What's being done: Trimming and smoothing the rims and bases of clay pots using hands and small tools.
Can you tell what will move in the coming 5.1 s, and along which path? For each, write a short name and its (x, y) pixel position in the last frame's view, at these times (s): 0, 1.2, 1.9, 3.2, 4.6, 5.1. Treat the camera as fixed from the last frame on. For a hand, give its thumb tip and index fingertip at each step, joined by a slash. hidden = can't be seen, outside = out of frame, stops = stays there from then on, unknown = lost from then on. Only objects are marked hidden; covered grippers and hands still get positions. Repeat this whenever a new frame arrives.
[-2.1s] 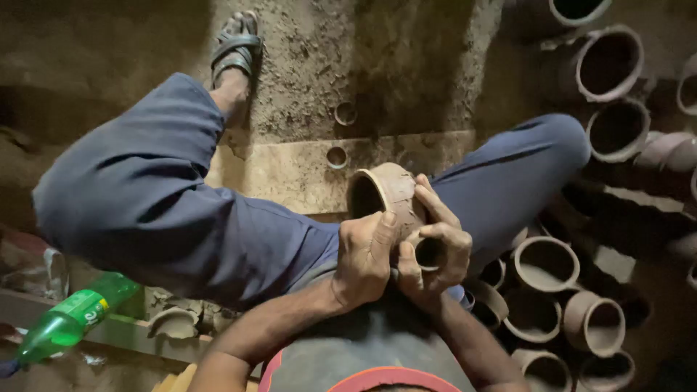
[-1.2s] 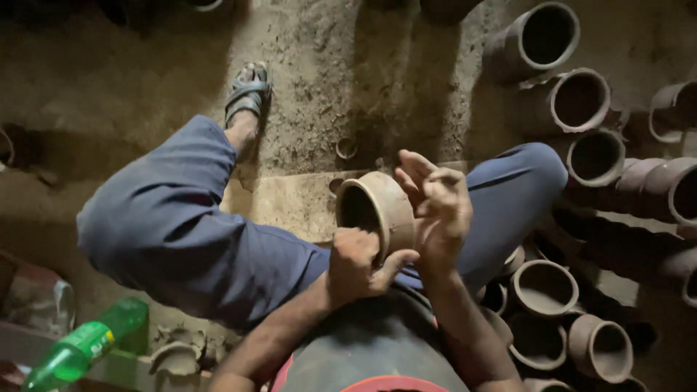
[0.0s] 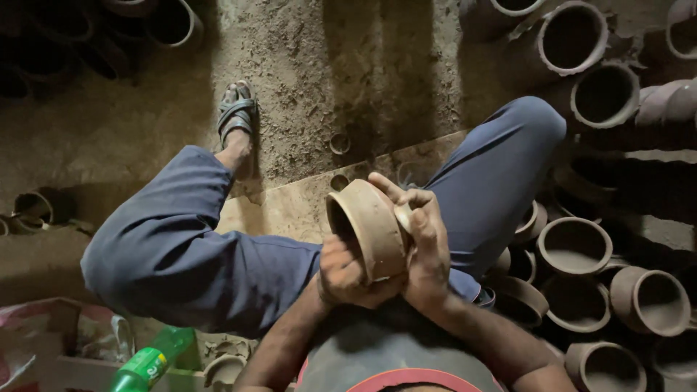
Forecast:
small clay pot: (369, 229) (368, 228) (368, 236) (363, 252) (355, 236) (360, 211)
ring-shaped scraping tool: (406, 221) (412, 252) (417, 230) (415, 245) (412, 179) (403, 176)
left hand: (404, 273)/(392, 255) (396, 278)/(379, 265) (383, 277)/(375, 271) (376, 294)/(375, 285) (368, 283)/(367, 265) (359, 222)/(353, 226)
right hand: (419, 211)/(402, 200) (392, 254)/(414, 232) (408, 227)/(412, 210) (400, 251)/(402, 228) (390, 185)/(406, 159) (402, 170)/(400, 151)

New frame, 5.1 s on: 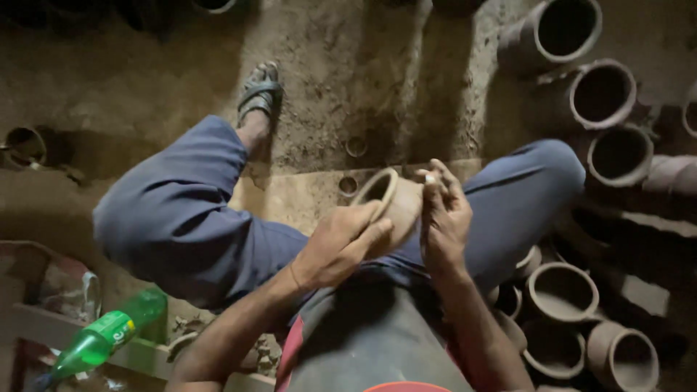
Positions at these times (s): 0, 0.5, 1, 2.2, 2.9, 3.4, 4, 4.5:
small clay pot: (390, 212) (387, 215) (356, 154) (356, 143) (362, 135) (367, 128) (362, 130) (361, 140)
ring-shaped scraping tool: (432, 187) (443, 221) (375, 123) (381, 118) (387, 124) (416, 158) (421, 172) (400, 144)
left hand: (388, 223)/(377, 226) (381, 185)/(380, 194) (340, 113)/(353, 130) (352, 106)/(362, 126) (355, 108)/(368, 108) (348, 109)/(359, 112) (332, 104)/(347, 128) (335, 105)/(349, 137)
right hand: (435, 181)/(433, 162) (403, 233)/(440, 180) (359, 135)/(371, 87) (370, 147)/(375, 90) (368, 138)/(377, 96) (395, 164)/(408, 128) (392, 179)/(405, 141) (366, 154)/(389, 113)

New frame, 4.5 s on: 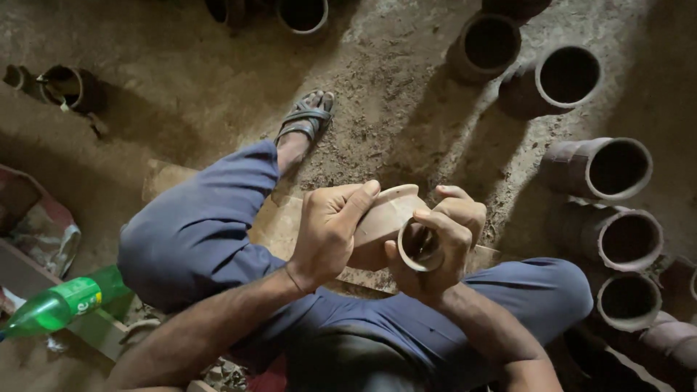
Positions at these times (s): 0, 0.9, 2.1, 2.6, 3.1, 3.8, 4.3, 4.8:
small clay pot: (383, 223) (383, 216) (385, 222) (378, 239) (389, 232) (404, 212) (406, 218) (401, 227)
ring-shaped scraping tool: (421, 244) (432, 257) (436, 189) (416, 221) (442, 206) (478, 147) (492, 260) (441, 279)
left hand: (372, 183)/(371, 215) (357, 169)/(387, 179) (377, 195)/(392, 209) (379, 208)/(391, 222) (378, 206)/(372, 234) (397, 187)/(407, 202) (377, 172)/(410, 186) (364, 187)/(401, 196)
right hand: (384, 239)/(421, 212) (403, 249)/(422, 231) (439, 208)/(441, 157) (387, 244)/(408, 188) (433, 219)/(432, 174) (468, 151)/(475, 112) (465, 256)/(501, 243) (424, 284)/(443, 259)

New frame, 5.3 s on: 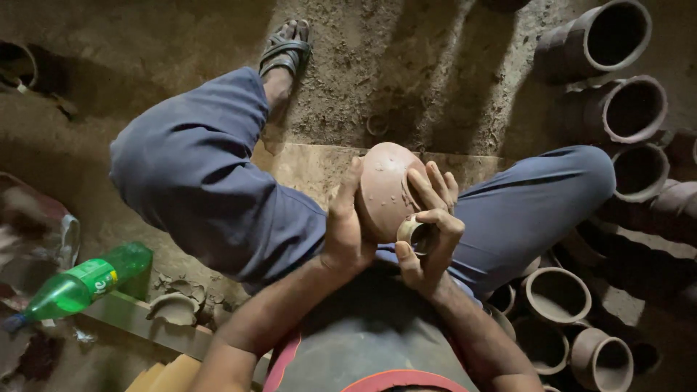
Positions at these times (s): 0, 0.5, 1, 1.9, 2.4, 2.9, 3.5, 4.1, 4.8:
small clay pot: (390, 192) (384, 196) (390, 197) (390, 195) (388, 201) (399, 211) (400, 215) (404, 211) (401, 200)
ring-shaped scraping tool: (416, 236) (415, 231) (414, 237) (417, 225) (427, 242) (437, 243) (443, 238) (442, 233) (437, 245)
left hand: (352, 163)/(391, 159) (365, 196)/(381, 185) (369, 186)/(398, 189) (377, 196)/(395, 213) (372, 231)/(383, 238) (394, 254)/(384, 221) (398, 265)/(397, 227) (406, 256)/(400, 227) (353, 181)/(388, 167)
right hand: (399, 235)/(424, 214) (397, 228)/(417, 211) (395, 240)/(421, 216) (401, 221)/(420, 202) (414, 245)/(428, 220) (433, 236)/(444, 222) (435, 237)/(442, 213) (434, 229)/(445, 212) (419, 244)/(445, 226)

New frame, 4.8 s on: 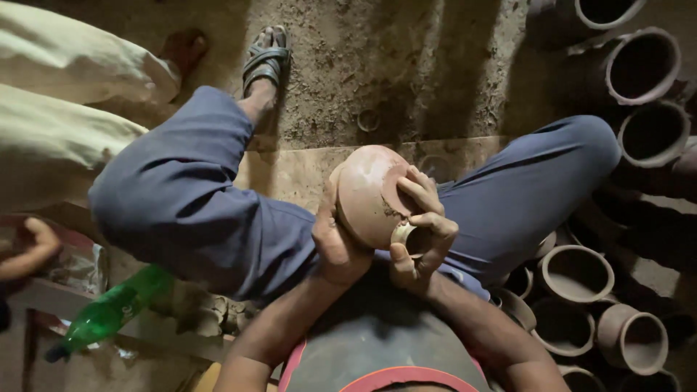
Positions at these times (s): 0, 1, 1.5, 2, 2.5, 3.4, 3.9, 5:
small clay pot: (374, 196) (367, 186) (374, 188) (372, 192) (376, 207) (363, 175) (361, 175) (370, 174)
ring-shaped scraping tool: (412, 237) (417, 146) (413, 232) (418, 218) (425, 204) (445, 151) (404, 169) (384, 226)
left hand: (323, 183)/(360, 162) (358, 206)/(364, 190) (320, 164)/(365, 150) (341, 205)/(371, 197) (382, 244)/(378, 211) (325, 179)/(359, 161) (341, 183)/(350, 152) (333, 162)/(361, 147)
right hand: (394, 239)/(418, 217) (416, 176)/(414, 156) (399, 239)/(415, 209) (412, 220)/(422, 198) (435, 183)/(414, 174) (432, 176)/(439, 128) (377, 166)/(396, 121) (372, 221)/(384, 203)

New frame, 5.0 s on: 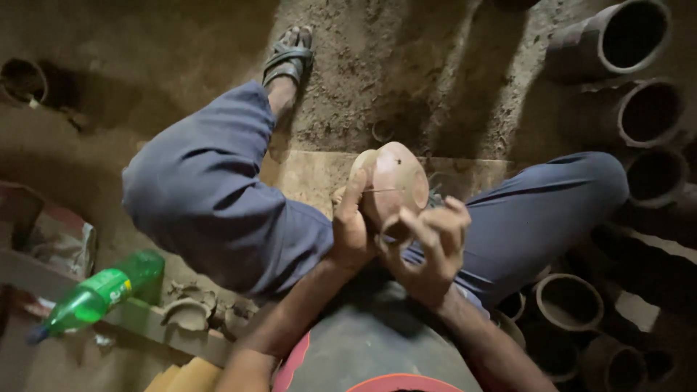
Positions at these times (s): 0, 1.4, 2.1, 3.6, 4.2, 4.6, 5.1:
small clay pot: (389, 186) (383, 193) (383, 195) (406, 228) stops
ring-shaped scraping tool: (401, 237) (408, 233) (401, 229) (432, 209) (429, 211) stops
left hand: (356, 171)/(384, 159) (354, 159)/(380, 160) (347, 160)/(382, 161) (405, 194)/(398, 215) (402, 196)/(392, 218) (403, 198)/(406, 216) (402, 196)/(403, 213)
right hand: (388, 231)/(406, 215) (384, 240)/(419, 211) (376, 239)/(413, 204) (411, 232)/(435, 184) (417, 227)/(430, 185) (420, 232)/(434, 188) (413, 231)/(431, 188)

